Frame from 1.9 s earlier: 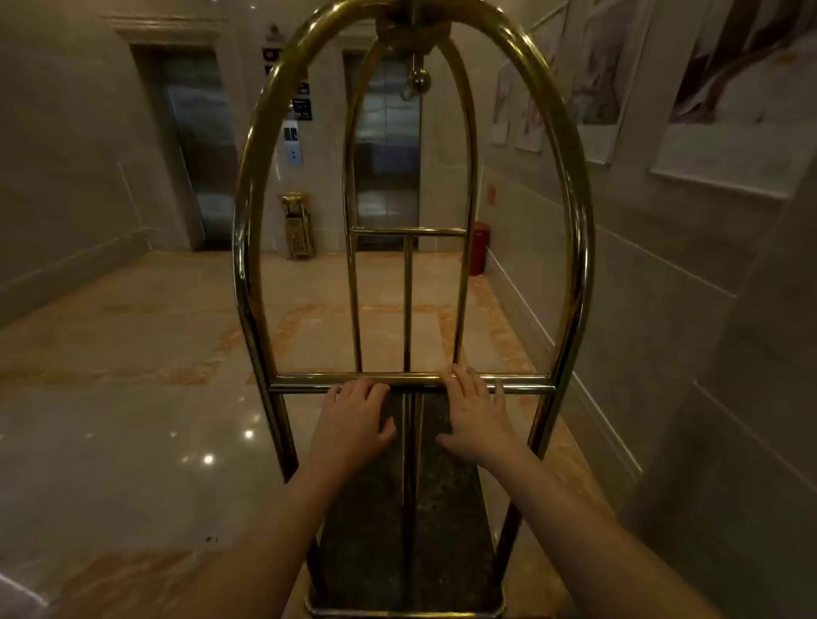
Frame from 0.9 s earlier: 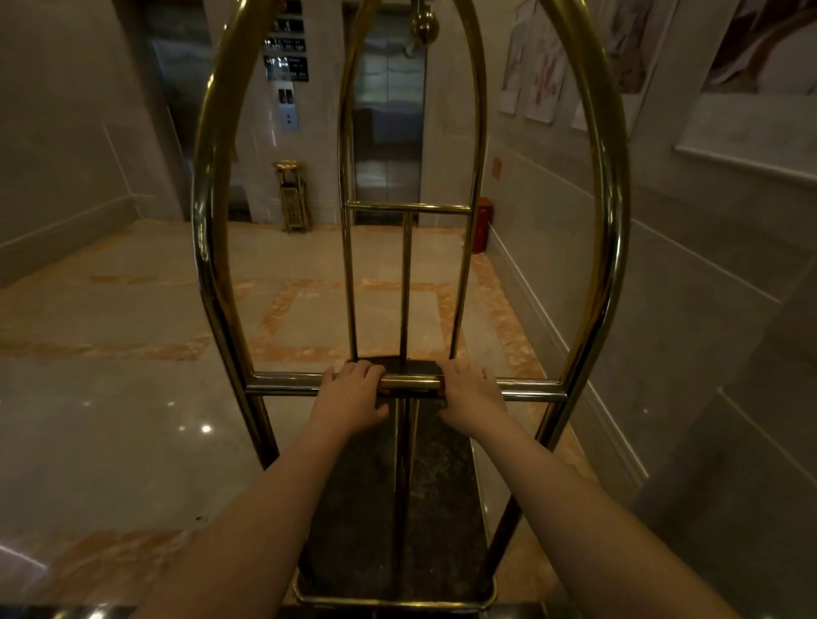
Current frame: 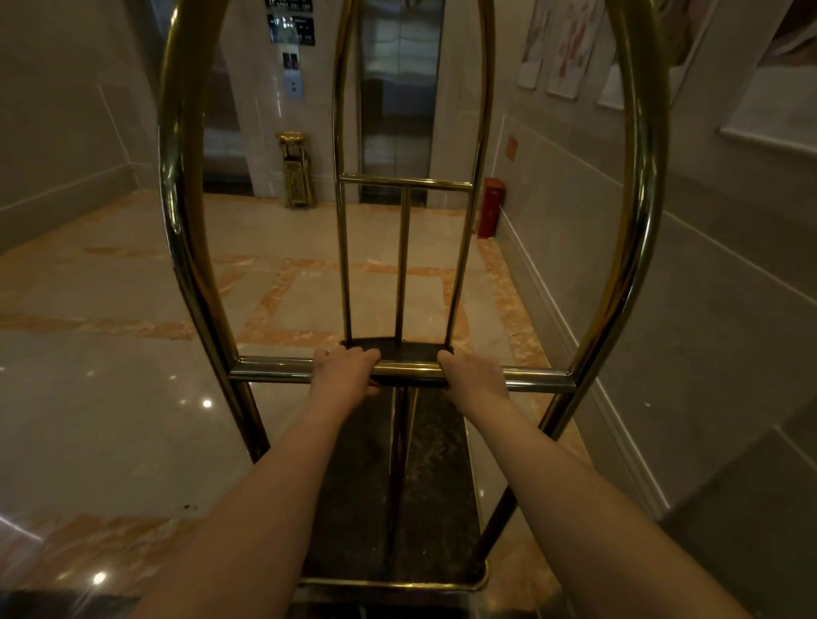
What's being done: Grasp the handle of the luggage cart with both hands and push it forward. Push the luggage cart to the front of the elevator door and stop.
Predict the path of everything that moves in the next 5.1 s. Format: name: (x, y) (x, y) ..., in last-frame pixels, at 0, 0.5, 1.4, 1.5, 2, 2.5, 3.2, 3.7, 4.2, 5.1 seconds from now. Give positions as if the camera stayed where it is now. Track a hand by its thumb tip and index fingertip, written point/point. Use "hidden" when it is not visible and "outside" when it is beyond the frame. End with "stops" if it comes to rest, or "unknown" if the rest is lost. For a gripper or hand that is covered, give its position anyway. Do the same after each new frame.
brass luggage cart: (406, 373) (406, 324) (417, 257) (417, 250) (420, 225) (422, 201) (423, 179) (423, 167) (421, 156) (418, 142)
left hand: (375, 386)/(375, 367) (380, 333)/(380, 320) (396, 268)/(396, 254) (398, 260)/(397, 248) (404, 231)/(404, 221) (407, 213)/(406, 204) (410, 190)/(410, 181) (412, 176)/(411, 169) (411, 164)/(410, 158) (410, 147)/(409, 143)
right hand: (445, 376)/(442, 361) (439, 332)/(436, 319) (441, 267)/(439, 258) (441, 259)/(439, 251) (441, 232)/(440, 225) (439, 209)/(438, 203) (436, 184)/(436, 179) (434, 171)/(435, 167) (432, 158)/(431, 155) (427, 146)/(427, 143)

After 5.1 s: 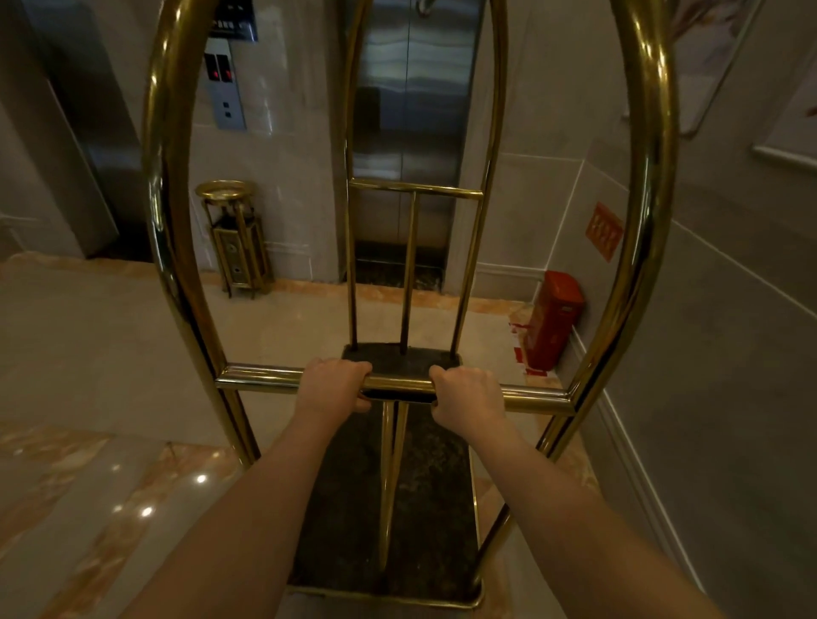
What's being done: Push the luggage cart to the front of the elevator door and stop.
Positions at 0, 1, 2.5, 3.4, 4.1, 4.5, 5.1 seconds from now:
brass luggage cart: (397, 387) (409, 272) (414, 229) stops
left hand: (366, 399)/(365, 382) (389, 281)/(389, 267) (398, 237)/(397, 226) stops
right hand: (434, 397)/(434, 380) (432, 279)/(432, 270) (432, 233)/(432, 225) stops

